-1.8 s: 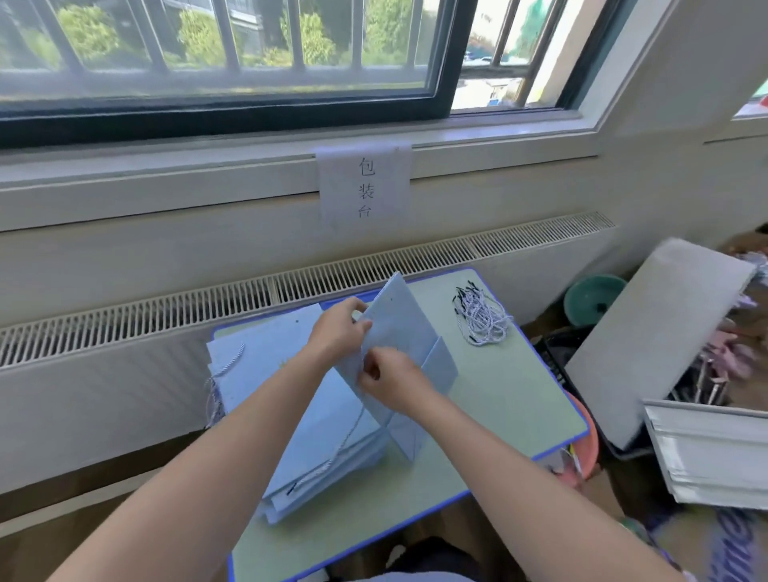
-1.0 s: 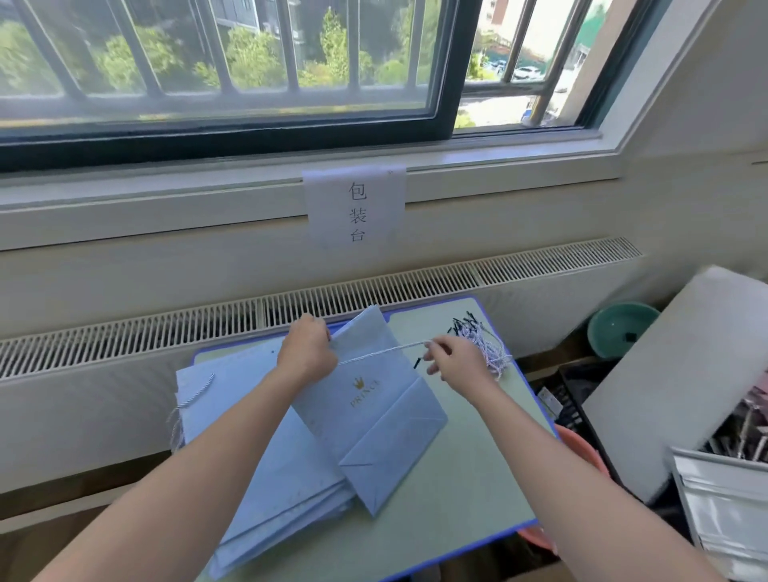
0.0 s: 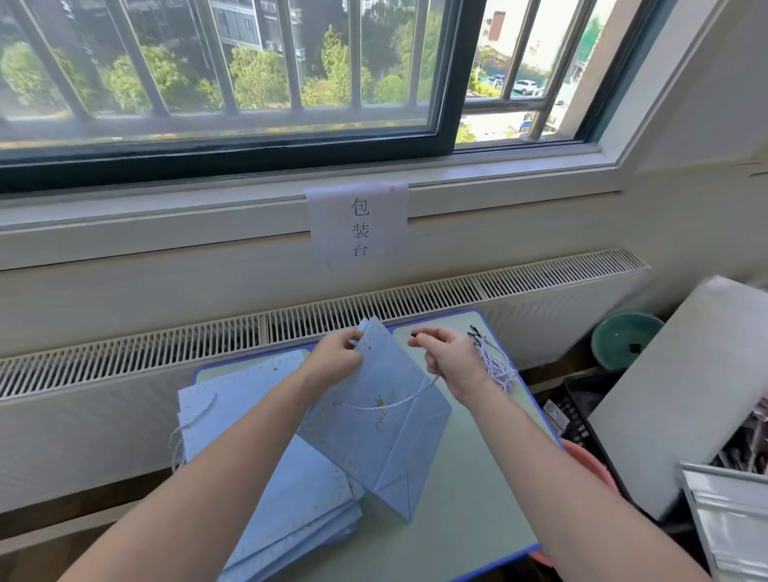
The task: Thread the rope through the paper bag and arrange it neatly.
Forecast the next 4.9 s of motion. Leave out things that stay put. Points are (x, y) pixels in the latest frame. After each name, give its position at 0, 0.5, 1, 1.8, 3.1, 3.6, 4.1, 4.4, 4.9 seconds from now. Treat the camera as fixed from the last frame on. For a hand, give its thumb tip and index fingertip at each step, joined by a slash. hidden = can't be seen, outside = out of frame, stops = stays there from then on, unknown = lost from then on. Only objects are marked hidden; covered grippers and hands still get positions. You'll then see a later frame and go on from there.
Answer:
light blue paper bag: (378, 414) (386, 413) (403, 404) (415, 405) (457, 393) (436, 417) (430, 432) (426, 434) (430, 426)
white handle rope: (396, 403) (395, 408) (407, 363) (436, 389) hidden hidden hidden hidden hidden
white handle rope: hidden hidden hidden hidden hidden hidden (473, 394) (477, 383) (437, 363)
left hand: (355, 358)/(375, 349) (370, 356)/(392, 338) (377, 351)/(398, 328) (408, 331)/(407, 337) (441, 325)/(434, 331) (427, 337)/(430, 337) (404, 353)/(408, 356) (401, 352)/(416, 341) (419, 360)/(424, 375)
right hand: (419, 339)/(414, 336) (394, 345)/(389, 345) (383, 351)/(396, 326) (426, 351)/(417, 336) (499, 331)/(500, 327) (485, 363)/(483, 361) (474, 399)/(474, 397) (474, 372)/(476, 380) (431, 382)/(421, 378)

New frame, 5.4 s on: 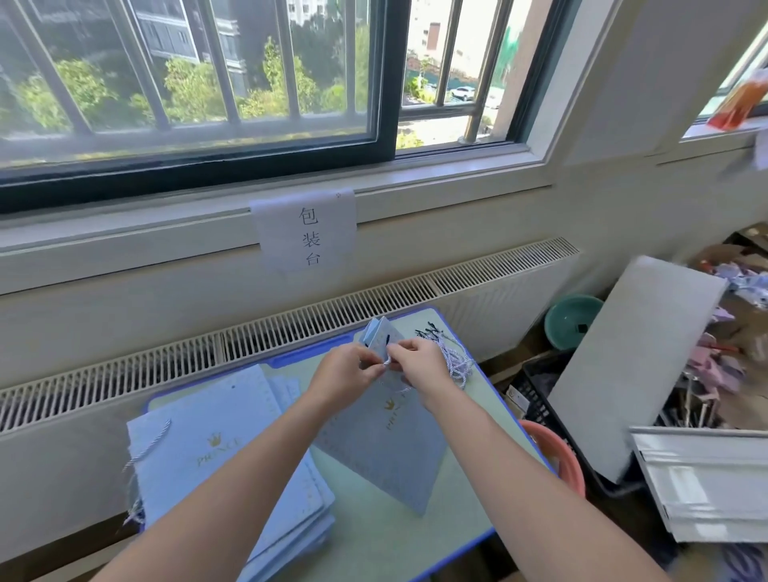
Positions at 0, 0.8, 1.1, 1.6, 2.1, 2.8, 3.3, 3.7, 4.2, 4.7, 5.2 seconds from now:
light blue paper bag: (386, 422) (374, 406) (372, 401) (373, 400) (388, 402) (385, 397) (369, 385) (370, 387) (368, 382) (372, 377) (377, 375)
white handle rope: (391, 360) (385, 348) (384, 344) (379, 346) (396, 350) (389, 375) (374, 357) (373, 345) (372, 344) (381, 342) (392, 341)
left hand: (385, 363)/(386, 366) (361, 348)/(377, 337) (363, 347)/(378, 337) (345, 354)/(363, 325) (358, 348)/(363, 354) (364, 358)/(363, 372) (344, 352)/(348, 347) (344, 359)/(352, 344) (348, 358)/(356, 340) (357, 350)/(369, 350) (348, 370)/(349, 376)
right hand: (389, 351)/(387, 354) (381, 340)/(378, 339) (379, 335)/(374, 336) (357, 352)/(366, 333) (388, 354)/(384, 345) (388, 361)/(368, 347) (390, 392)/(406, 411) (367, 381)/(363, 379) (368, 384)/(373, 394) (362, 376)/(372, 382) (388, 369)/(397, 360)

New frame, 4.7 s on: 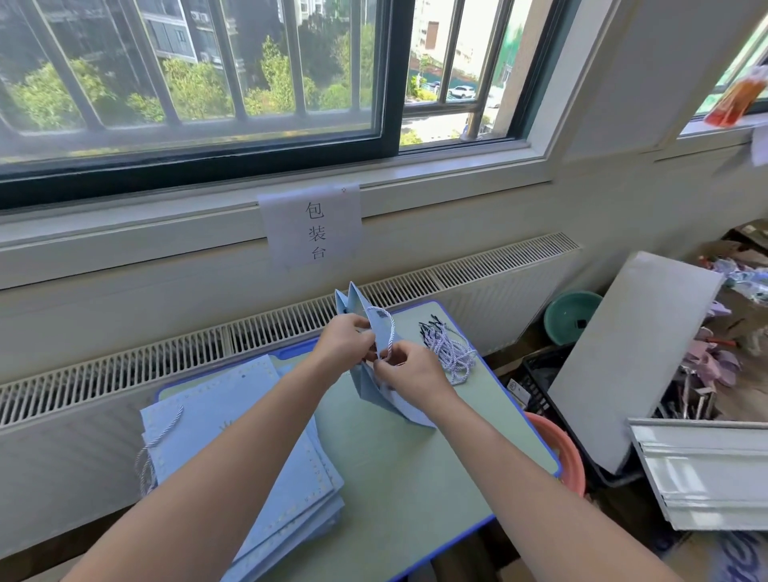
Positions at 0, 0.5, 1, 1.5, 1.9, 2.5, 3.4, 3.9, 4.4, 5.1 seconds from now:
light blue paper bag: (382, 364) (386, 362) (394, 355) (393, 350) (381, 351) (385, 346) (403, 346) (395, 337) (404, 386) (406, 427)
white handle rope: (390, 330) (400, 329) (406, 329) (429, 328) (431, 331) (400, 344) (400, 309) (400, 289) (404, 382) (405, 407)
left hand: (366, 338)/(378, 338) (358, 357)/(359, 362) (368, 341)/(375, 320) (360, 332)/(371, 316) (338, 329)/(348, 314) (375, 320)/(376, 308) (378, 323)/(386, 313) (393, 322)/(399, 307) (347, 342)/(366, 330) (391, 394)/(382, 376)
right hand: (372, 362)/(381, 369) (397, 356)/(405, 348) (415, 344)/(402, 332) (432, 321)/(440, 323) (448, 343)/(443, 340) (393, 315)/(395, 325) (429, 319)/(436, 331) (418, 315)/(392, 304) (429, 322)/(434, 313) (407, 370)/(404, 360)

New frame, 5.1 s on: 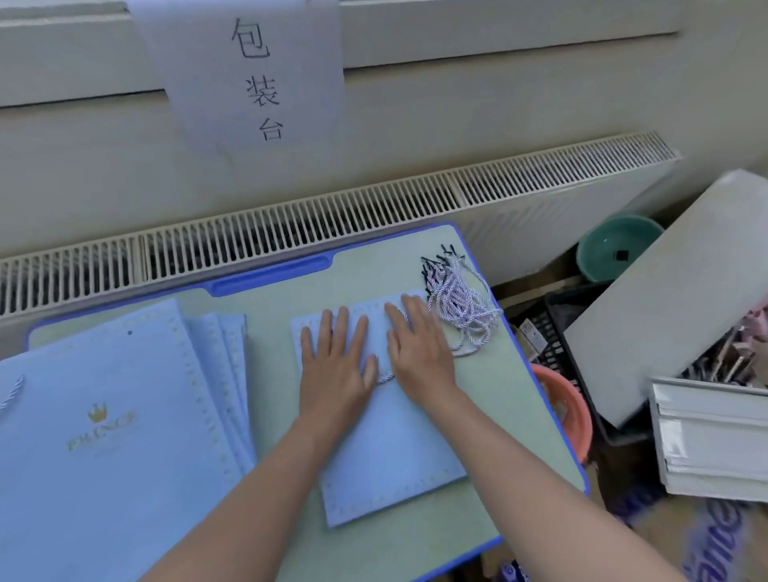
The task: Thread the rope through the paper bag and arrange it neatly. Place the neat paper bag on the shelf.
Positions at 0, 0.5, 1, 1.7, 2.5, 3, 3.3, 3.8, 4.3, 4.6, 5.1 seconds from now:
light blue paper bag: (382, 408) (375, 402) (376, 408) (366, 375) outside hidden hidden hidden hidden hidden hidden
white handle rope: (384, 379) (381, 376) (373, 382) (367, 343) outside hidden hidden hidden hidden hidden hidden
left hand: (367, 361)/(358, 330) (366, 380)/(364, 349) (376, 422)/(366, 382) (312, 352)/(270, 299) unknown
right hand: (393, 330)/(392, 311) (411, 374)/(410, 349) (423, 388)/(439, 368) (471, 335)/(469, 349) outside unknown

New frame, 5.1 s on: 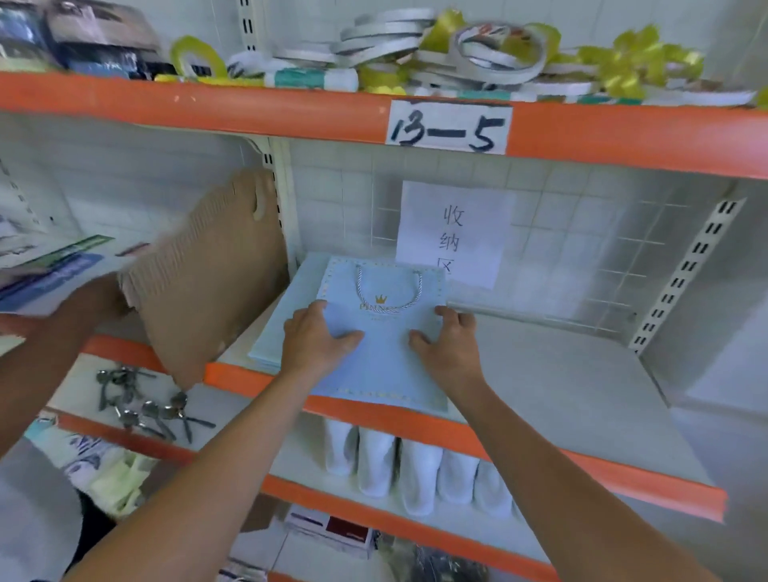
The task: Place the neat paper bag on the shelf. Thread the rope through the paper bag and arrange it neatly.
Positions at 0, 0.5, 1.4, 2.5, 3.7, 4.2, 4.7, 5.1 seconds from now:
light blue paper bag: (380, 330) (331, 309) (317, 310) hidden hidden hidden hidden hidden
white handle rope: (386, 306) (340, 289) (331, 289) hidden hidden hidden hidden hidden
left hand: (359, 331)/(321, 303) (317, 312)/(291, 293) (391, 319)/(376, 283) unknown
right hand: (411, 331)/(434, 308) (353, 319)/(379, 304) (432, 329)/(448, 308) unknown

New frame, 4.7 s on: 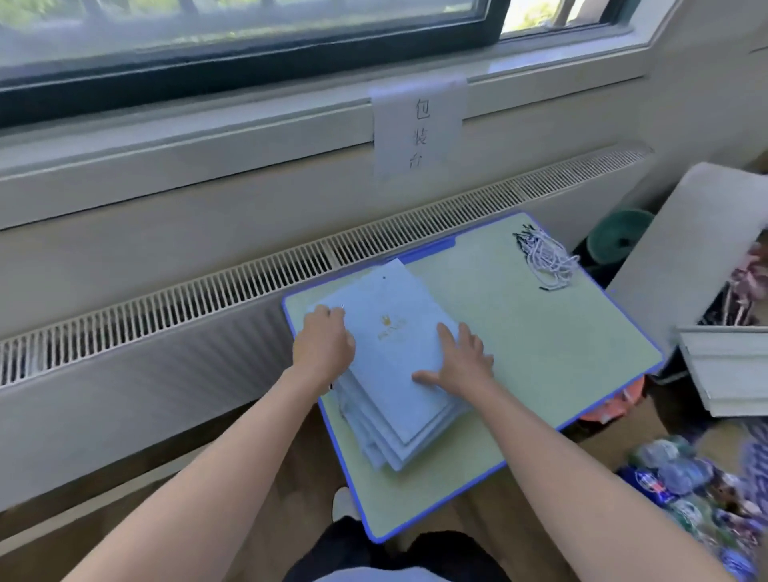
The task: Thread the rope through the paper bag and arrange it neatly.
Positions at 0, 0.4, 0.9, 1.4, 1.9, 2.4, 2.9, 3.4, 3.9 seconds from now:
light blue paper bag: (394, 346) (421, 335) (440, 329) (419, 325) (456, 285) (455, 294) (466, 309) (477, 305) (478, 321)
white handle rope: hidden hidden hidden (350, 336) (414, 283) (454, 261) (477, 277) (473, 288) (486, 305)
left hand: (341, 328)/(337, 311) (363, 301)/(348, 296) (382, 302)/(377, 300) (359, 283)/(355, 301) (415, 236)/(420, 241) (398, 261)/(400, 245) (404, 285)/(405, 291) (435, 281)/(427, 279) (443, 285)/(452, 287)
right hand: (411, 373)/(442, 323) (450, 357)/(463, 303) (420, 333)/(399, 303) (374, 305)/(352, 256) (413, 238)/(424, 256) (502, 254)/(506, 255) (532, 253)/(524, 246) (513, 251)/(504, 246) (495, 255)/(498, 252)

